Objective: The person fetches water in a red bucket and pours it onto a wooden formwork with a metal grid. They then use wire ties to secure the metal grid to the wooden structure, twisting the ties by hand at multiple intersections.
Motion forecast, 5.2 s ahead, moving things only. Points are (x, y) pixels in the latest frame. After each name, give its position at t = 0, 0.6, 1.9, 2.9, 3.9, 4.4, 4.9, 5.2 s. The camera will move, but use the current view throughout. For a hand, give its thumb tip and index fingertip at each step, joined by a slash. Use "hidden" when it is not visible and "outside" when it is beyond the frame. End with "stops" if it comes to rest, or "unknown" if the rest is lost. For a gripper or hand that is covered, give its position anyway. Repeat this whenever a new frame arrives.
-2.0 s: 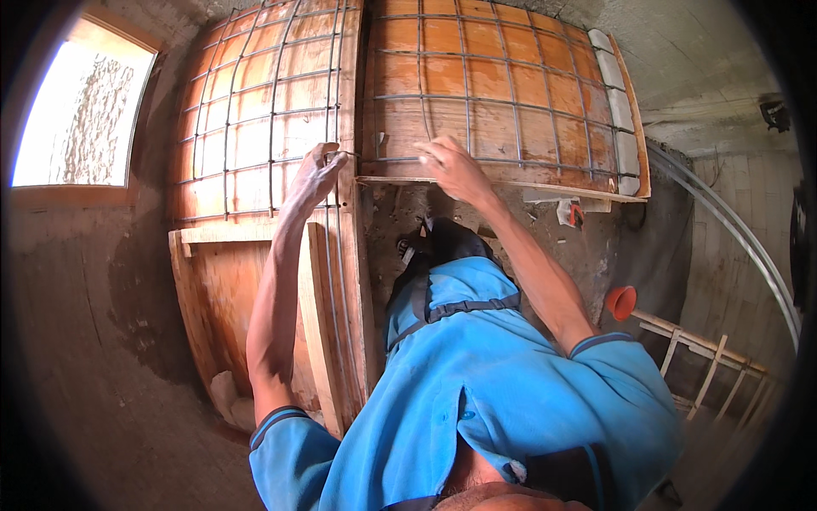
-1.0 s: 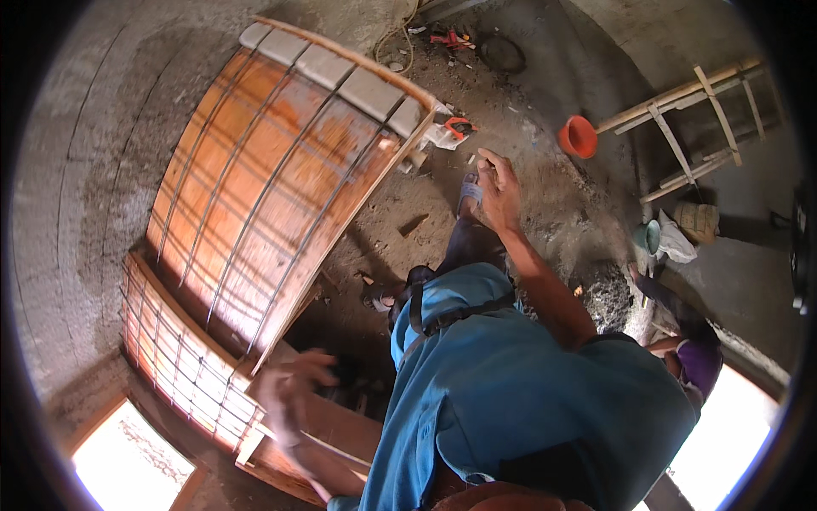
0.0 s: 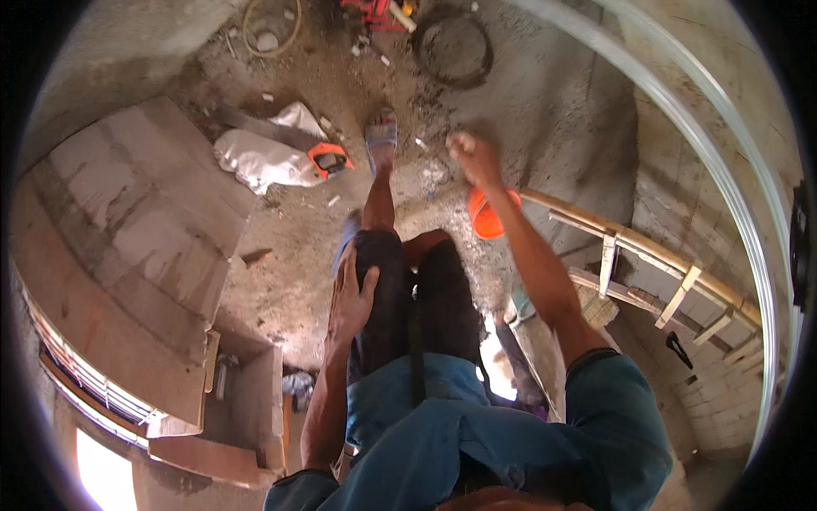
thin piece of tie wire: hidden hidden hidden (424, 351) (233, 502) (202, 486) (197, 482) (188, 480)
left hand: (375, 270)/(353, 250) (412, 122)/(406, 125) (421, 99)/(431, 103) (405, 327)/(419, 313) (237, 503)/(233, 492) (212, 483)/(208, 478) (198, 486)/(192, 477) (181, 483)/(176, 476)
right hand: (449, 145)/(453, 143) (429, 66)/(437, 68) (421, 81)/(417, 84) (476, 381)/(474, 365) (227, 509)/(228, 503) (182, 494)/(180, 487) (203, 487)/(203, 481) (193, 483)/(190, 476)

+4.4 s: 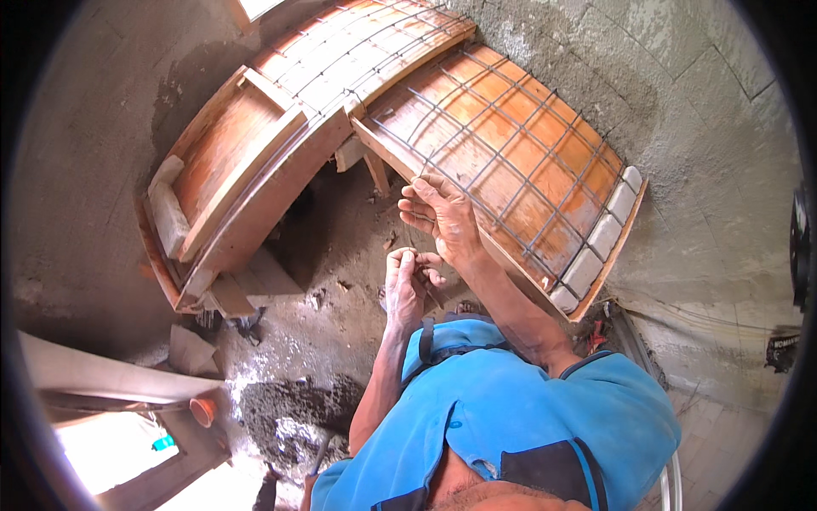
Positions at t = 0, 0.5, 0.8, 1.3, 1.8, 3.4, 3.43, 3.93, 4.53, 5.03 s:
thin piece of tie wire: (410, 233) (345, 192) (327, 161) (360, 83) (374, 59) (434, 104) (435, 101) (420, 79) (448, 63) (448, 61)
left hand: (406, 254)/(414, 251) (338, 186)/(346, 183) (303, 129)/(313, 128) (337, 54)/(345, 55) (354, 28)/(364, 30) (415, 90)/(420, 96) (413, 91)/(417, 96) (399, 103)/(402, 108) (402, 102)/(403, 108) (411, 109)/(404, 109)
right hand: (420, 182)/(416, 182) (342, 201)/(339, 203) (351, 182)/(347, 178) (403, 119)/(394, 130) (425, 118)/(412, 130) (450, 102)/(449, 105) (452, 101)/(452, 106) (443, 80)/(444, 84) (428, 82)/(426, 84) (420, 94)/(416, 96)

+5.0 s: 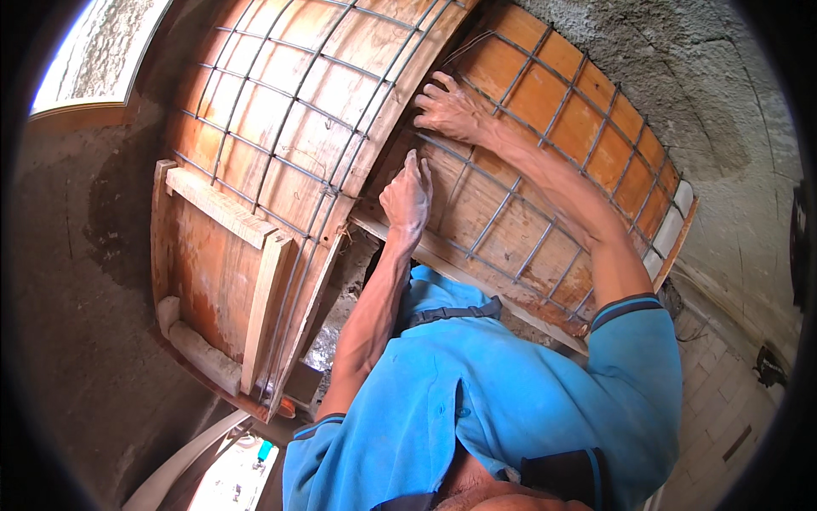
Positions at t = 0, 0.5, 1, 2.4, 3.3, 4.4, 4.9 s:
thin piece of tie wire: (462, 51) (461, 82) (427, 92) (391, 101) (388, 106) (383, 110) (389, 106)
left hand: (426, 162)/(413, 156) (427, 155)/(414, 163) (429, 160)/(416, 164) (391, 106)/(377, 113) (371, 82)/(369, 86) (362, 107)/(370, 97) (362, 112)/(382, 91)
right hand: (430, 119)/(424, 121) (431, 123)/(420, 125) (432, 119)/(419, 120) (403, 102)/(407, 90) (414, 120)/(415, 121) (402, 120)/(399, 113) (402, 122)/(401, 114)

